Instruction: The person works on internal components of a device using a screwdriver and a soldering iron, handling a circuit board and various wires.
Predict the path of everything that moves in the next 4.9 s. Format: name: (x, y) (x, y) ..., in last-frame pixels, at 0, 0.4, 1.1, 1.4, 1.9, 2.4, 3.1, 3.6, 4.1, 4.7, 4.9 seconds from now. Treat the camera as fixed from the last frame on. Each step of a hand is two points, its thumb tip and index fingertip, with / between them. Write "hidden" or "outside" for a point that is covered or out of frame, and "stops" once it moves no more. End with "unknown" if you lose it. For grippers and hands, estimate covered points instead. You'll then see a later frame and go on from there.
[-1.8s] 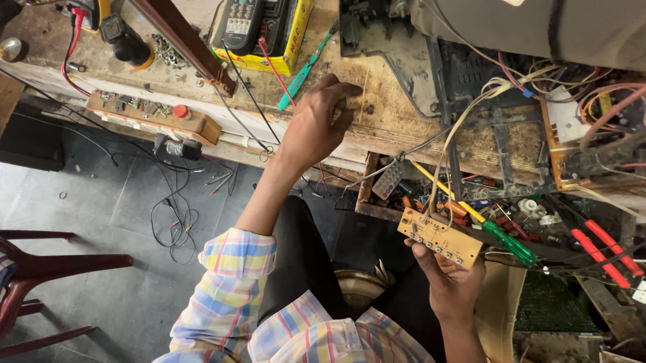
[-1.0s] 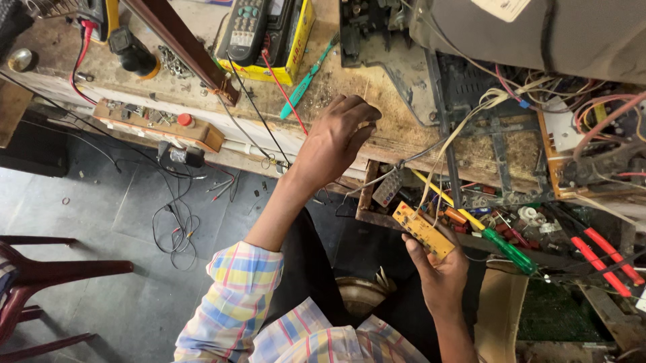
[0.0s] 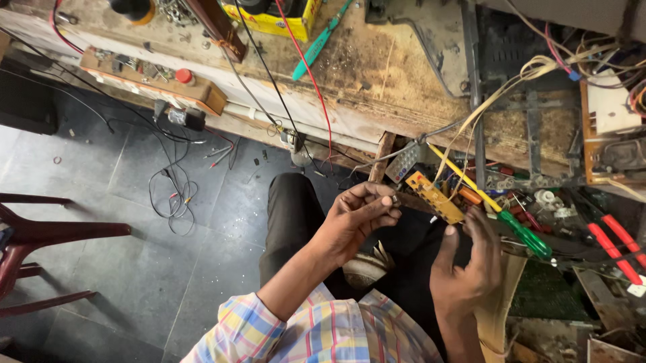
tiny black push-button switch: (395, 201) (404, 212) (411, 219) (413, 221) (409, 221) (409, 223) stops
left hand: (383, 200)/(390, 194) (391, 208)/(404, 199) (405, 227)/(413, 211) (406, 231)/(412, 220) (403, 227)/(407, 219) (403, 229)/(407, 221) (402, 230)/(406, 219) (406, 233)/(407, 225) stops
right hand: (452, 225)/(470, 211) (420, 225)/(426, 211) (420, 224)/(424, 213) (419, 225)/(423, 216) stops

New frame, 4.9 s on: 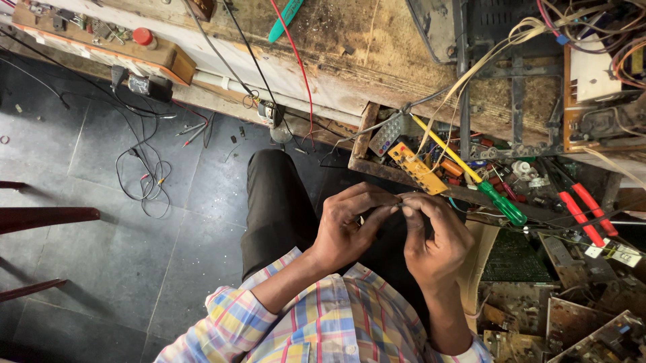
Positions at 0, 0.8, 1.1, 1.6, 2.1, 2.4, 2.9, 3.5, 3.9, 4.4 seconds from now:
tiny black push-button switch: (400, 204) (400, 204) (400, 203) (399, 202) (397, 204) (393, 207) (385, 206) (388, 202) stops
left hand: (391, 210)/(395, 202) (392, 209)/(394, 201) (394, 209)/(396, 201) (393, 208)/(396, 197) (392, 213)/(395, 211) (389, 212)/(393, 216) (377, 203)/(384, 211) (381, 204)/(384, 212) (384, 205)/(385, 208) (381, 200)/(390, 195)
right hand: (409, 202)/(412, 197) (408, 203)/(411, 198) (408, 203)/(412, 197) (408, 203)/(411, 198) (406, 203)/(408, 197) (401, 204)/(404, 201) (400, 202)/(404, 198) stops

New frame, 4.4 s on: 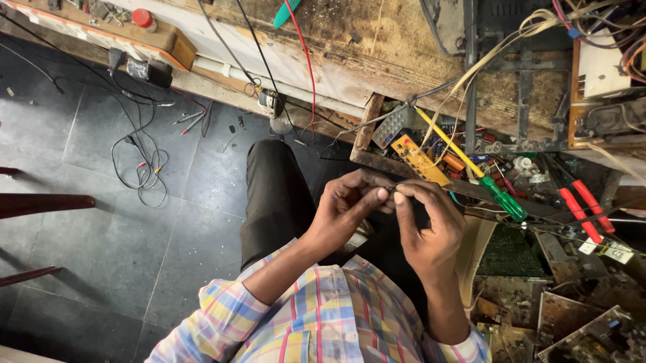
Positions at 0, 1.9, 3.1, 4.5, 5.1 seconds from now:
small yellow and green circuit board: (420, 160) (420, 160) (420, 160) (469, 183) (468, 117)
tiny black push-button switch: (392, 191) hidden hidden (402, 33) hidden
right hand: (398, 194)/(404, 185) (398, 46)/(396, 38) (410, 46)/(406, 37) (504, 189)/(506, 175) (511, 90)/(509, 61)

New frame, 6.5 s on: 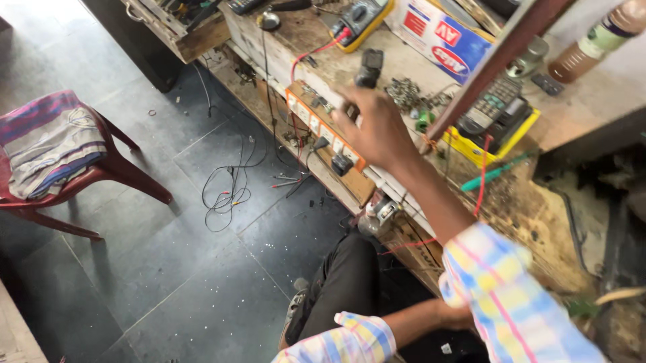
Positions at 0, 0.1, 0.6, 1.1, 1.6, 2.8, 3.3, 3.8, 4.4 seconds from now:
black-handled soldering iron: (295, 5) (295, 5) outside outside (548, 270) outside outside outside outside
left hand: (504, 312)/(513, 304) (511, 319)/(518, 307) (511, 306)/(517, 296) (521, 302)/(527, 293) (528, 295)/(537, 289) (526, 278)/(528, 283) (525, 278)/(532, 283) (511, 266)/(532, 284) (521, 270)/(532, 281)
right hand: (337, 110)/(335, 86) (313, 77)/(311, 45) (281, 23)/outside outside (595, 274)/(589, 264) outside outside outside outside

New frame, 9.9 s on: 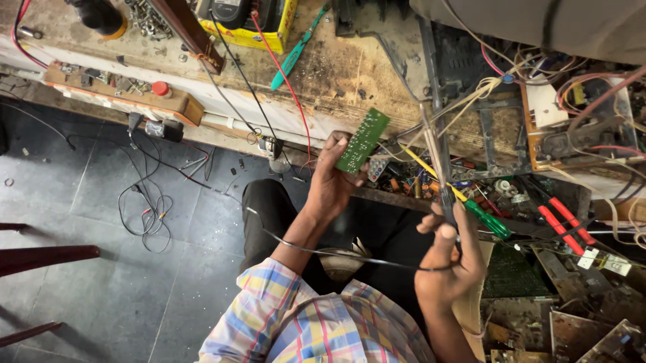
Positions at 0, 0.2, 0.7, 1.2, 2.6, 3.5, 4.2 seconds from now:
small yellow and green circuit board: (362, 141) (367, 142) (372, 140) (372, 141) (375, 143) (385, 165) (393, 161)
black-handled soldering iron: (444, 189) (425, 213) (411, 207) (410, 206) (416, 209) (464, 206) (474, 212)
left hand: (341, 143)/(347, 143) (343, 139)/(351, 140) (350, 136)/(356, 145) (350, 136)/(356, 145) (357, 137)/(362, 142) (376, 153)/(375, 162) (377, 148)/(383, 155)
right hand: (445, 231)/(458, 203) (438, 248)/(448, 222) (421, 235)/(426, 213) (421, 235)/(425, 213) (432, 241)/(437, 217) (503, 226)/(495, 208) (512, 240)/(504, 217)

